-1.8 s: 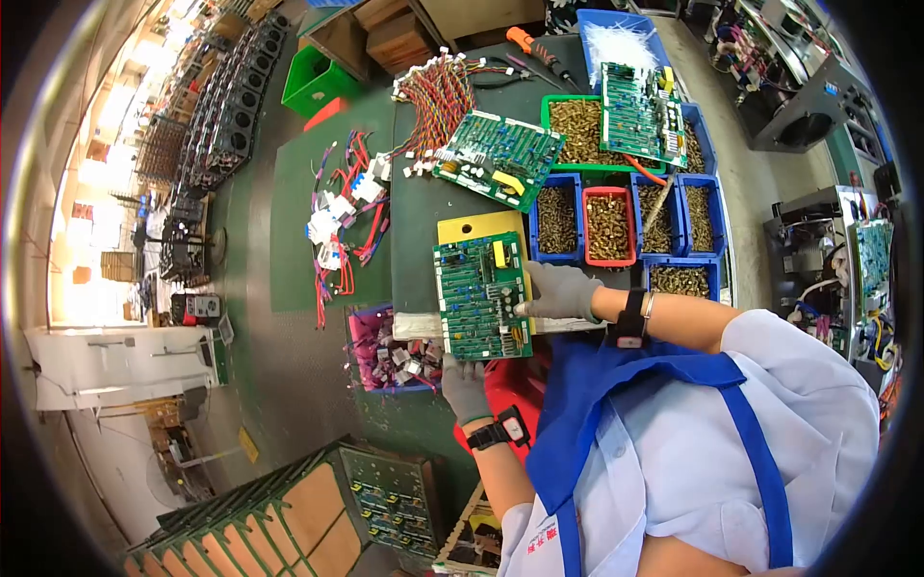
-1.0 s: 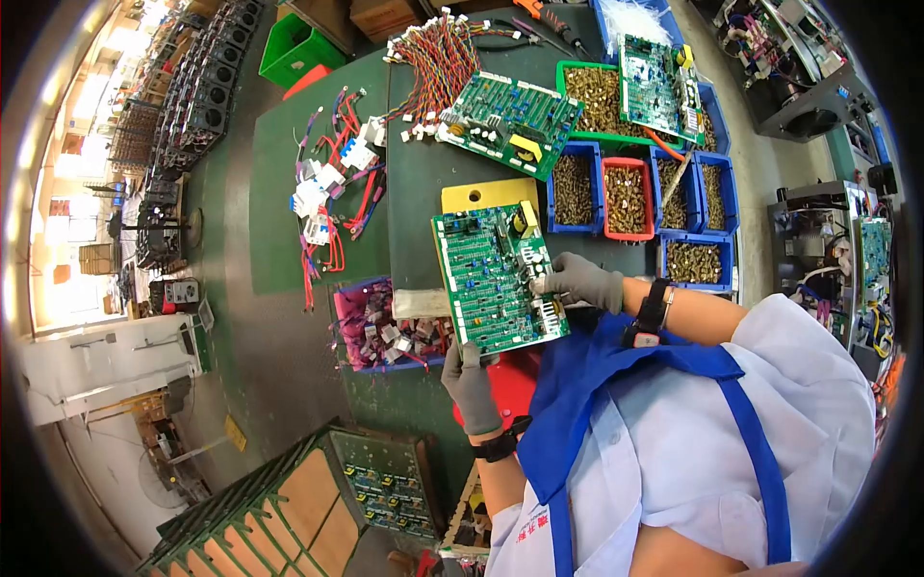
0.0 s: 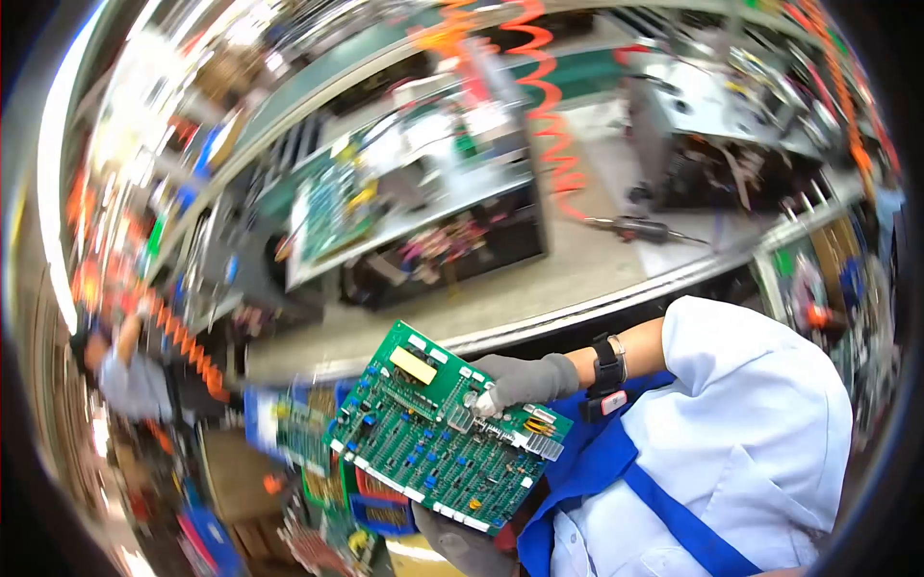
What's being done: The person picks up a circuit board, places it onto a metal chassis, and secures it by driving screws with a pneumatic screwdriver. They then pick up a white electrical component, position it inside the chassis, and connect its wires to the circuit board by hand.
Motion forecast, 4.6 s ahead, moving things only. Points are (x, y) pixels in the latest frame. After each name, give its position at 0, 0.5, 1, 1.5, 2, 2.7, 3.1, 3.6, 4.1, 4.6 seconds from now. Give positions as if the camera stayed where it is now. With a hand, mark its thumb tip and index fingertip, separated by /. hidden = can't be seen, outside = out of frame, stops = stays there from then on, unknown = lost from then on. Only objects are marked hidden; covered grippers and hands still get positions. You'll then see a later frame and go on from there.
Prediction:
green circuit board: (445, 430) (621, 274) (606, 215) (656, 175) (648, 179) (644, 182) (636, 173) (636, 155) (687, 84) (705, 62)
yellow wire bundle: hidden (743, 86) (743, 86) (743, 86) (743, 86) (743, 86) (743, 86) (743, 86) (756, 55) (755, 64)
blue wire: hidden (729, 117) (729, 117) (729, 117) (729, 117) (753, 95) (787, 154) stops
left hand: (447, 524)/(425, 487) (605, 326)/(584, 302) (598, 240)/(584, 216) (632, 203)/(623, 190) (650, 193)/(615, 188) (648, 199)/(609, 194) (635, 191)/(599, 182) (632, 169)/(600, 161) (670, 91)/(653, 87) (691, 62)/(678, 62)
right hand: (475, 417)/(445, 408) (672, 268)/(643, 247) (671, 208)/(647, 210) (703, 175)/(689, 174) (750, 113)/(747, 109) (739, 46)/(741, 51) (744, 61)/(737, 54) (809, 57)/(802, 48) (740, 93)/(738, 86) (786, 84)/(777, 73)

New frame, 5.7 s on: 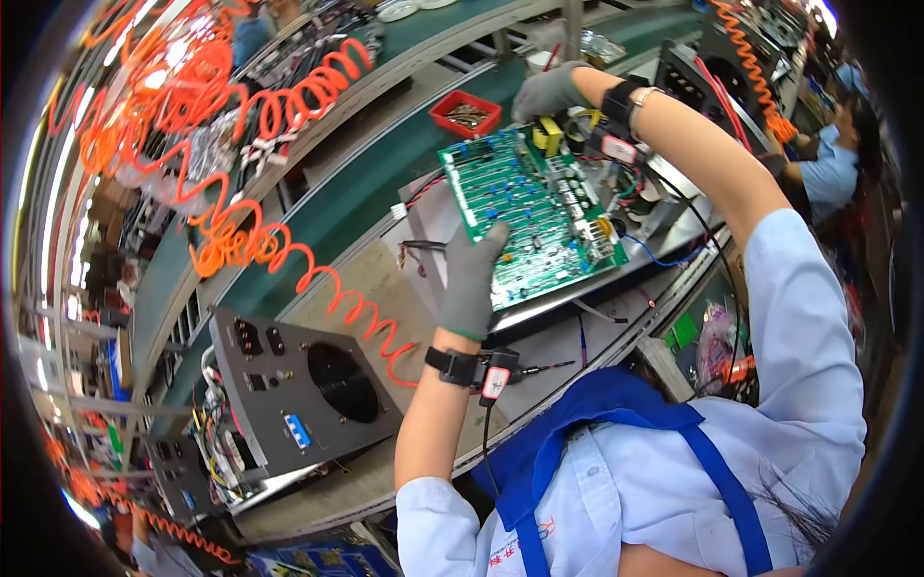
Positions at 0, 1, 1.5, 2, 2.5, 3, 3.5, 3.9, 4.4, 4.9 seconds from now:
green circuit board: (528, 213) (525, 216) (526, 222) (522, 224) (522, 225) (537, 213) (540, 215) (546, 204) (532, 220) (520, 221)
left hand: (502, 225)/(504, 206) (493, 226)/(502, 216) (488, 250)/(481, 241) (497, 320)/(489, 312) (535, 313)/(503, 293) (614, 266)/(611, 230) (612, 265)/(612, 236) (605, 286)/(570, 243) (520, 312)/(489, 277) (519, 313)/(490, 279)
right hand: (518, 124)/(529, 121) (558, 130)/(541, 130) (545, 134)/(541, 131) (545, 131)/(544, 124) (548, 132)/(547, 126) (556, 129)/(555, 130) (562, 126)/(553, 121) (553, 115)/(538, 105) (619, 277)/(613, 228) (611, 272)/(614, 257)

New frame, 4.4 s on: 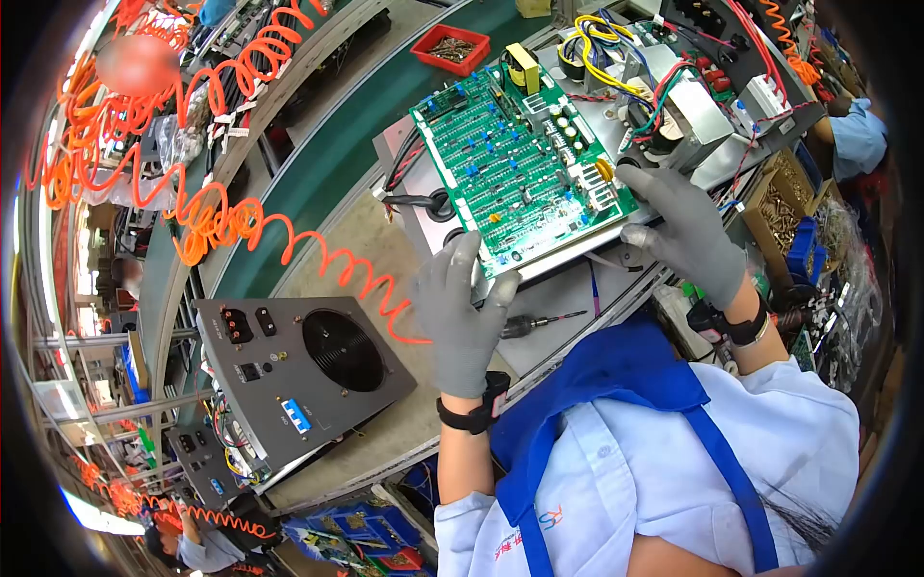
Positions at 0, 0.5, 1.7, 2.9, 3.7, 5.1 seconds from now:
green circuit board: (523, 166) (508, 167) (517, 154) (534, 149) (510, 155) (510, 144)
left hand: (514, 276)/(474, 238) (513, 276)/(476, 240) (509, 256)/(483, 227) (519, 269)/(485, 235) (408, 131)/(394, 103) (419, 122)/(422, 107)
right hand: (632, 233)/(624, 173) (623, 227)/(626, 208) (617, 229)/(635, 211) (628, 222)/(643, 208) (514, 57)/(536, 43) (505, 83)/(559, 75)

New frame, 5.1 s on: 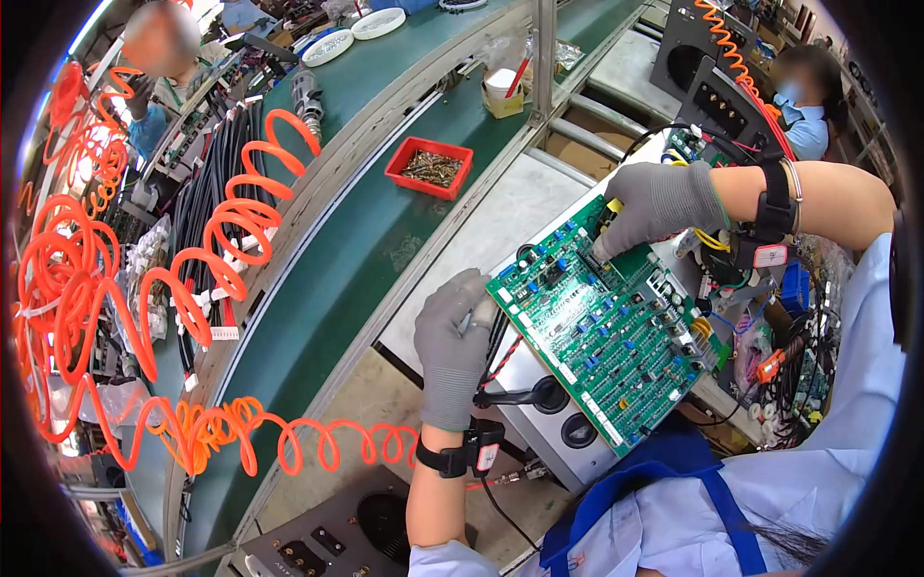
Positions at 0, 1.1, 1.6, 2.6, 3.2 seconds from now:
green circuit board: (603, 323) (602, 325) (602, 322) (606, 321) (666, 385)
left hand: (485, 305)/(484, 283) (487, 306)/(486, 281) (490, 306)/(486, 280) (491, 303)/(488, 275) (464, 432)/(417, 396)
right hand: (599, 256)/(634, 228) (600, 256)/(622, 213) (604, 258)/(625, 221) (604, 256)/(629, 229) (671, 362)/(655, 262)

